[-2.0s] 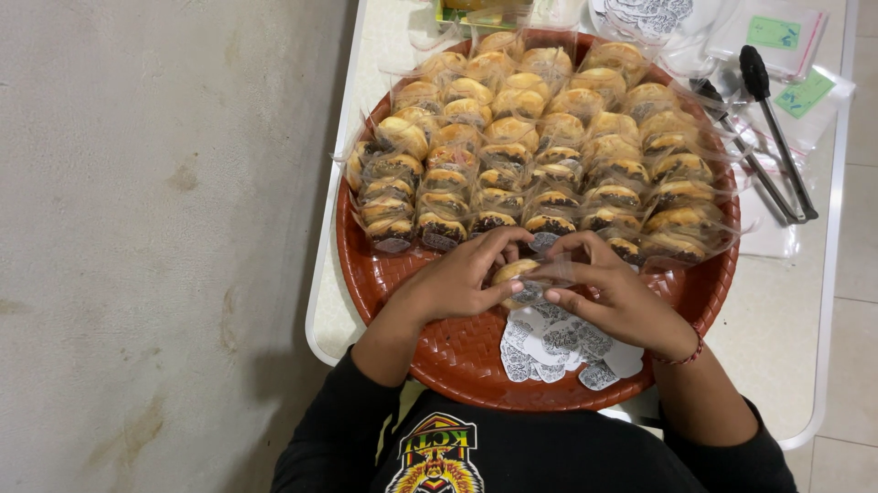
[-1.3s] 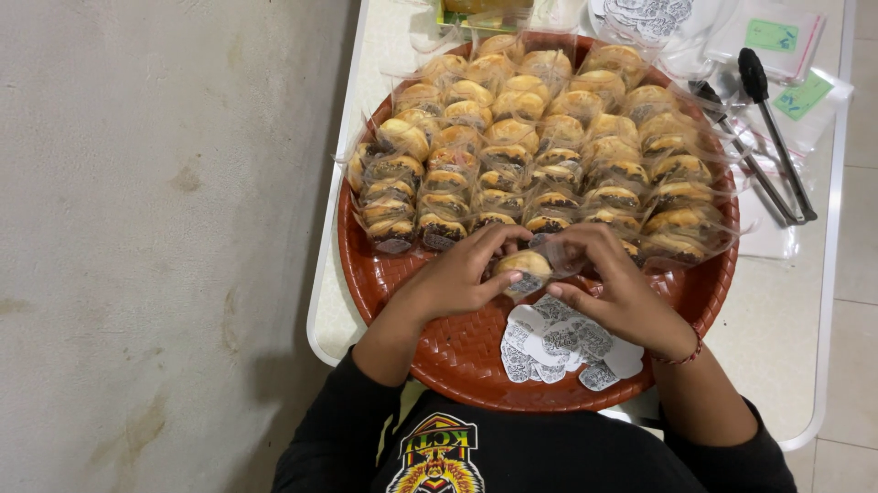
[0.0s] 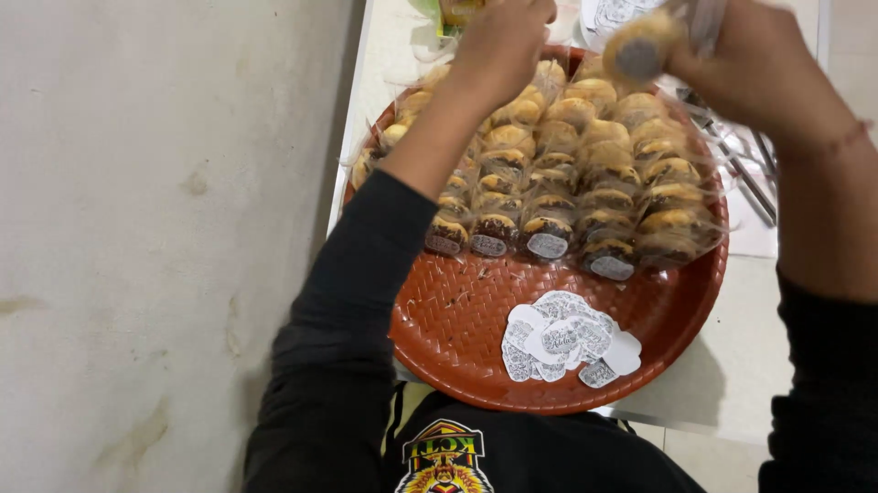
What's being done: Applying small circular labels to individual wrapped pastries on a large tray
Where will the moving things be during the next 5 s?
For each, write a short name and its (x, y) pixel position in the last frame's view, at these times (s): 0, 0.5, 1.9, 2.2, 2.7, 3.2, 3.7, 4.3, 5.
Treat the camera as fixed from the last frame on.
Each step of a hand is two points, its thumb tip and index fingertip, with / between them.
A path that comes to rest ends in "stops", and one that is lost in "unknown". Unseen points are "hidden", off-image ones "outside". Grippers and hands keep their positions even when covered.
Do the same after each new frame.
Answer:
wrapped golden pastry: (642, 49) (564, 8) (557, 65) stops
wrapped golden pastry: hidden hidden (498, 26) (538, 29) (544, 268) (512, 258) (512, 256) (503, 247) (504, 255)
small round printed label: hidden hidden hidden hidden hidden hidden hidden (535, 296) (564, 261)
left hand: (523, 39)/(536, 40) (524, 66)/(541, 75) outside (518, 12)/(522, 20) (540, 283)/(513, 207) (513, 278)/(505, 221) (513, 271)/(508, 223) (504, 264)/(495, 215) (506, 270)/(502, 217)
right hand: (661, 56)/(657, 33) (583, 12)/outside (602, 22)/(608, 7) (595, 95)/(625, 2) (552, 293)/(548, 237) (532, 310)/(533, 300) (534, 328)/(522, 303) (544, 297)/(540, 294) (583, 259)/(557, 242)

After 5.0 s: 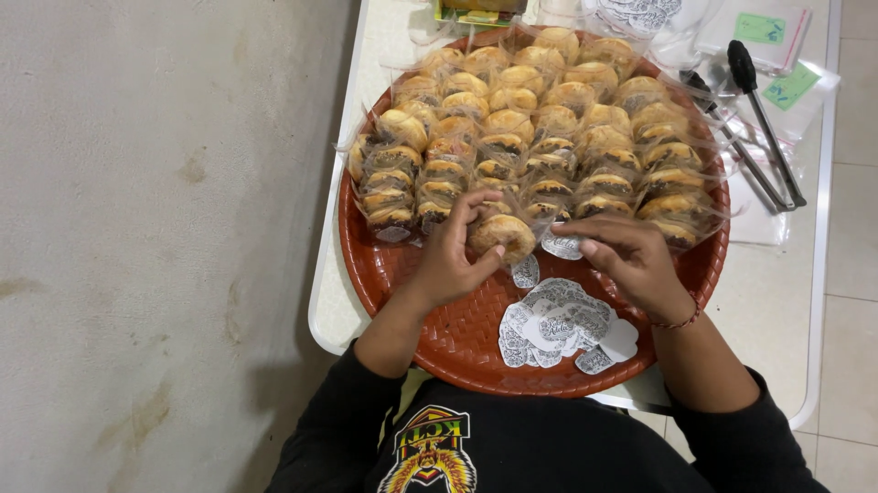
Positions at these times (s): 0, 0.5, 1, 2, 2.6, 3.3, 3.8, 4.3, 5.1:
wrapped golden pastry: (501, 238) (510, 257) (510, 264) (516, 249) (499, 231) stops
pile of printed labels: (558, 323) (558, 323) (558, 323) (558, 323) (552, 329) (546, 323) (523, 332) (548, 339) (678, 261)
small round printed label: (562, 245) (574, 229) (545, 259) (525, 252) (508, 244) stops
left hand: (504, 254)/(499, 200) (504, 275)/(516, 217) (504, 284)/(524, 224) (514, 265)/(515, 206) (502, 246)/(493, 197) (500, 249)/(492, 197) (499, 248)/(491, 195) (501, 251)/(496, 196) (498, 245)/(487, 194)
right hand: (582, 243)/(555, 226) (585, 226)/(586, 214) (562, 260)/(558, 251) (582, 240)/(553, 239) (551, 317)/(545, 288) (567, 345)/(575, 290) (525, 363)/(508, 300) (549, 359)/(528, 326) (676, 275)/(684, 256)

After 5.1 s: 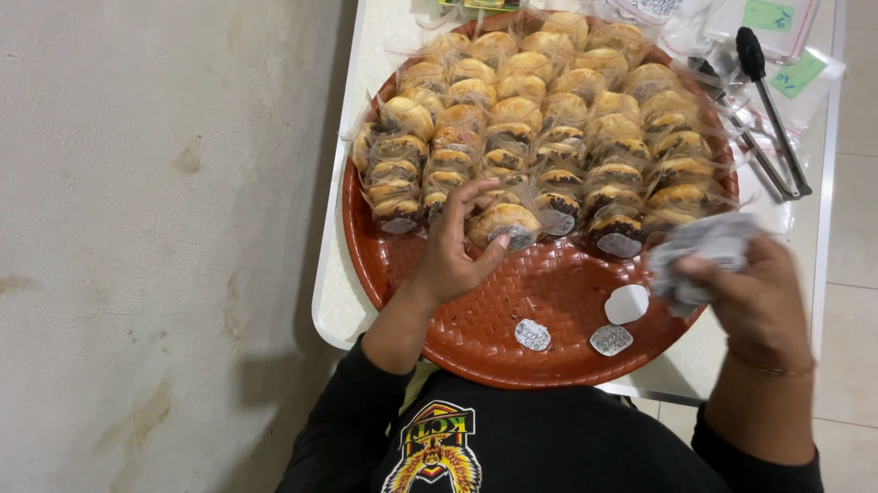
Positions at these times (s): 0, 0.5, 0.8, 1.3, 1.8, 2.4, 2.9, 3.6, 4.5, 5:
wrapped golden pastry: (505, 226) (508, 229) (508, 230) (508, 230) (511, 230) (510, 227) (503, 221) (517, 233) (519, 244) outside
pile of printed labels: (702, 257) (760, 268) (735, 290) (723, 285) stops
small round printed label: (514, 238) (513, 242) (513, 242) (514, 243) (518, 243) (518, 240) (512, 234) (520, 245) (515, 252) (517, 114)
small bunch of round labels: (604, 326) (604, 326) (604, 326) (604, 326) (539, 336) (583, 367) (706, 292) hidden hidden hidden
left hand: (504, 239)/(492, 187) (507, 243)/(497, 190) (505, 242)/(496, 189) (508, 242)/(500, 189) (506, 241)/(498, 186) (508, 240)/(499, 186) (502, 236)/(487, 185) (512, 244)/(514, 199) (511, 226)/(521, 218) (517, 231)/(524, 204)
right hand: (682, 268)/(689, 248) (747, 247)/(774, 235) (741, 248)/(769, 239) (655, 306)/(656, 275) (542, 338)/(535, 312) (580, 390)/(542, 364) (695, 296)/(679, 284) (648, 263)/(654, 243) (532, 250)/(528, 229) outside

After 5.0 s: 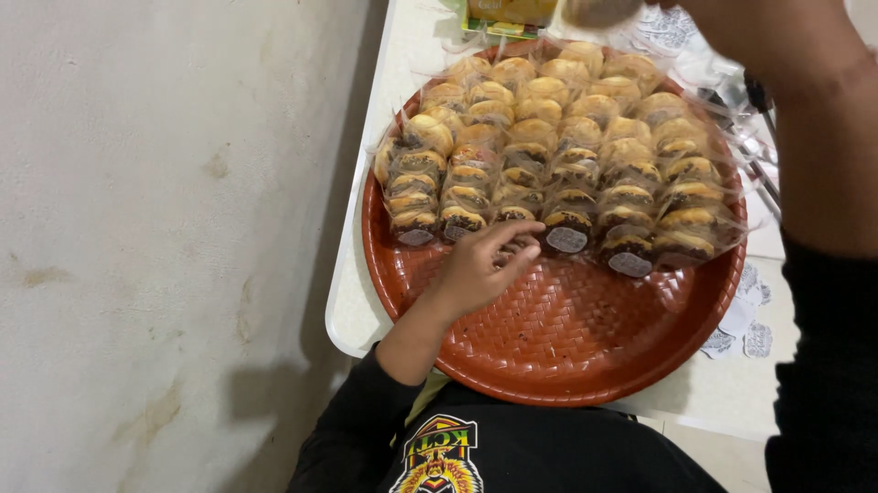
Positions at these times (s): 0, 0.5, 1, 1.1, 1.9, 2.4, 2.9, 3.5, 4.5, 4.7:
wrapped golden pastry: (599, 10) (533, 24) (527, 48) stops
wrapped chocolate-topped pastry: (627, 255) (627, 255) (627, 255) (627, 255) (627, 255) (627, 255) (627, 255) (628, 263) (598, 277) (594, 272)
small round printed label: (537, 141) (541, 32) hidden hidden hidden hidden hidden hidden hidden hidden
left hand: (534, 253)/(541, 227) (540, 260)/(550, 233) (539, 266)/(553, 237) (540, 267)/(553, 237) (541, 261)/(552, 243) (554, 273)/(568, 244) (586, 261)/(588, 256) (586, 262)/(583, 252) (581, 281)/(581, 246) (581, 280)/(580, 246)
right hand: (715, 40)/(696, 40) (560, 2)/(555, 2) (549, 32)/(547, 35) (553, 36)/(547, 40) (633, 118)/(631, 100) (597, 287)/(597, 273) (676, 258)/(707, 246) (654, 265)/(663, 265) (605, 284)/(630, 223) (585, 286)/(593, 253)

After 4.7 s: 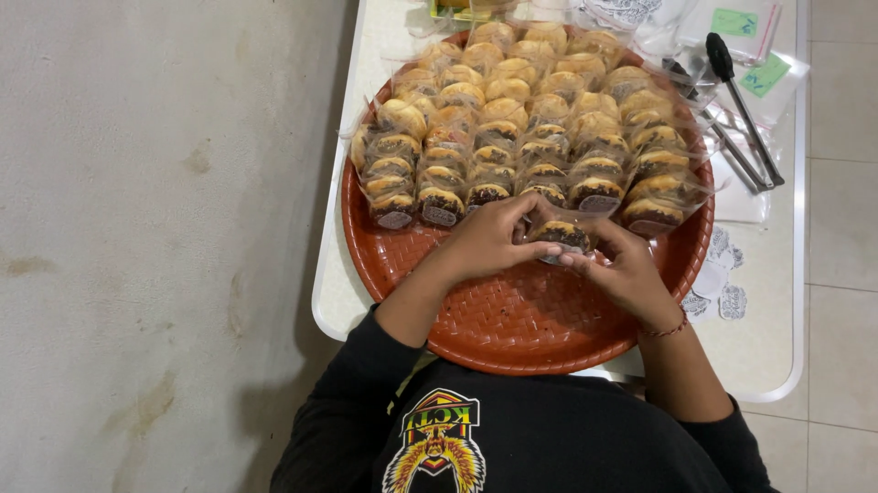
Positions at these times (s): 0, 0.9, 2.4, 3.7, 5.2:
wrapped chocolate-topped pastry: (560, 238) (573, 216) (543, 239) (547, 234) (475, 203)
left hand: (554, 251)/(551, 219) (558, 252)/(544, 222) (534, 213)/(542, 206) (548, 240)/(541, 241) (445, 170)/(465, 185)
right hand: (562, 261)/(568, 228) (554, 245)/(576, 216) (573, 227)/(584, 203) (544, 226)/(546, 221) (540, 264)/(540, 251)

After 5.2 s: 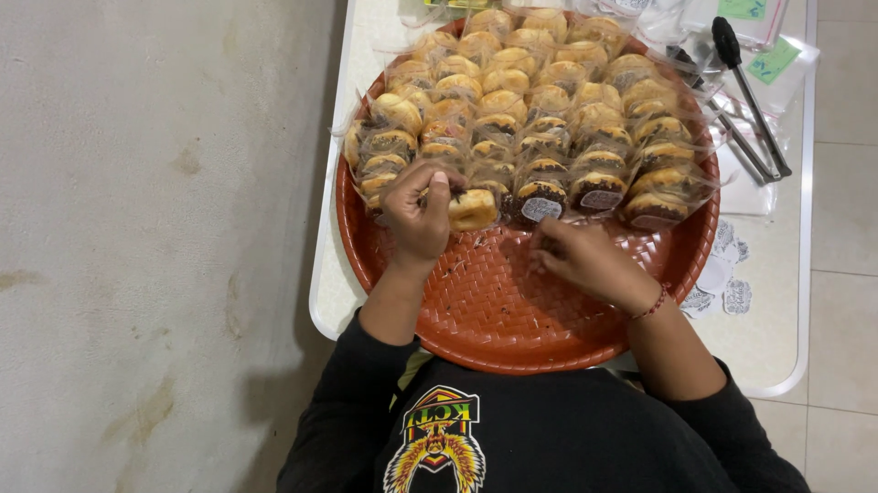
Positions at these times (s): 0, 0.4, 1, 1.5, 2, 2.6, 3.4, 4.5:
wrapped chocolate-topped pastry: (471, 208) (476, 212) (507, 224) (519, 213) (546, 229) (550, 214) (541, 222) (539, 229)
left hand: (439, 171)/(461, 186) (450, 175)/(469, 189) (482, 192)/(500, 200) (511, 198)/(523, 180) (545, 223)/(551, 201) (528, 210)/(522, 177) (515, 194)/(527, 198) (515, 199)/(520, 193)
right hand: (540, 263)/(539, 250) (547, 263)/(542, 256) (540, 238)/(536, 227) (532, 235)/(533, 219) (533, 245)/(550, 221) (554, 235)/(582, 221) (550, 238)/(556, 203) (566, 216)/(572, 208)

